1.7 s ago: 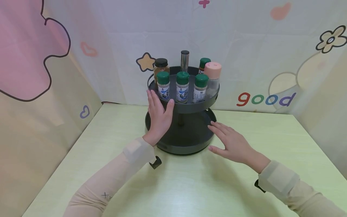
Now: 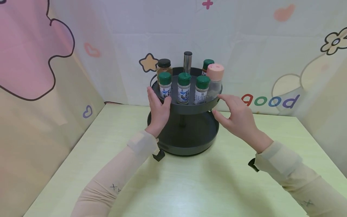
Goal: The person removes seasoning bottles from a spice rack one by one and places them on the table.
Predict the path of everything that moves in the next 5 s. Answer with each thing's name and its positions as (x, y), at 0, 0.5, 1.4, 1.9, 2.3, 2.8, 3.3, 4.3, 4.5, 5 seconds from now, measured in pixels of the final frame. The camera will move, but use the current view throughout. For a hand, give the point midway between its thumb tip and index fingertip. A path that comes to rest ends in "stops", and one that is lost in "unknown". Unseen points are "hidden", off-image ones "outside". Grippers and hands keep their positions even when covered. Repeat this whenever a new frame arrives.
green-capped spice jar with white label: (202, 90) (202, 90) (202, 90) (201, 90) (201, 90) (201, 89) (204, 85) (216, 87) (219, 90) (226, 95)
right hand: (214, 104) (208, 95) (201, 90) (199, 92) (199, 91) (199, 90) (200, 82) (212, 84) (216, 86) (222, 91)

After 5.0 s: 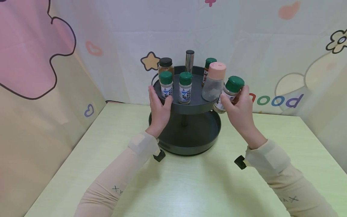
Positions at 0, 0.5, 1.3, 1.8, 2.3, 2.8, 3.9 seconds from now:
green-capped spice jar with white label: (228, 95) (230, 102) (229, 113) (230, 117) (231, 123) (232, 126) (231, 132)
right hand: (225, 91) (226, 98) (225, 108) (226, 113) (227, 119) (229, 122) (228, 128)

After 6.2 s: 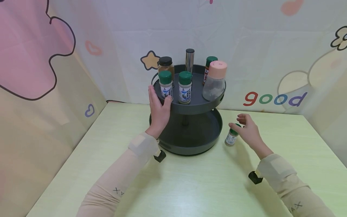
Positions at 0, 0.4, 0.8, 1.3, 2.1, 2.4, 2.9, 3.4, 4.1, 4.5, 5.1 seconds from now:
right hand: (231, 118) (229, 114) (227, 111) (226, 107) (225, 100) (225, 98) (225, 91) (223, 87) (217, 84) (215, 83) (212, 84)

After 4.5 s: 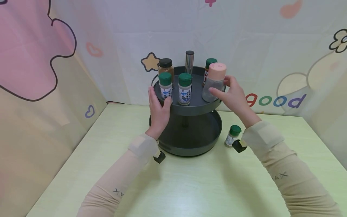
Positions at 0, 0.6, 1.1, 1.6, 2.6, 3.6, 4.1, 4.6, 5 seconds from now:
clear bottle with pink cap: (214, 83) (215, 83) (215, 83) (214, 82) (215, 79) (220, 77) (224, 81) (231, 85) (237, 89)
right hand: (215, 84) (212, 85) (212, 86) (212, 85) (211, 82) (216, 78) (219, 82) (226, 85) (232, 88)

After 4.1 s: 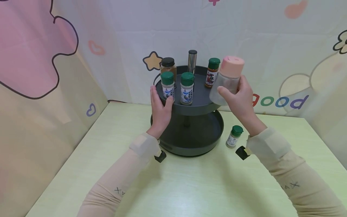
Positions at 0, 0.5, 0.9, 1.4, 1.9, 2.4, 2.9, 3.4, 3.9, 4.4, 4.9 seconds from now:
clear bottle with pink cap: (227, 81) (234, 85) (240, 89) (245, 98) (246, 106) (248, 112) (253, 114) (259, 117) (260, 121) (258, 126) (255, 130)
right hand: (222, 82) (229, 85) (235, 89) (241, 97) (242, 104) (244, 109) (249, 112) (255, 115) (257, 119) (254, 124) (250, 129)

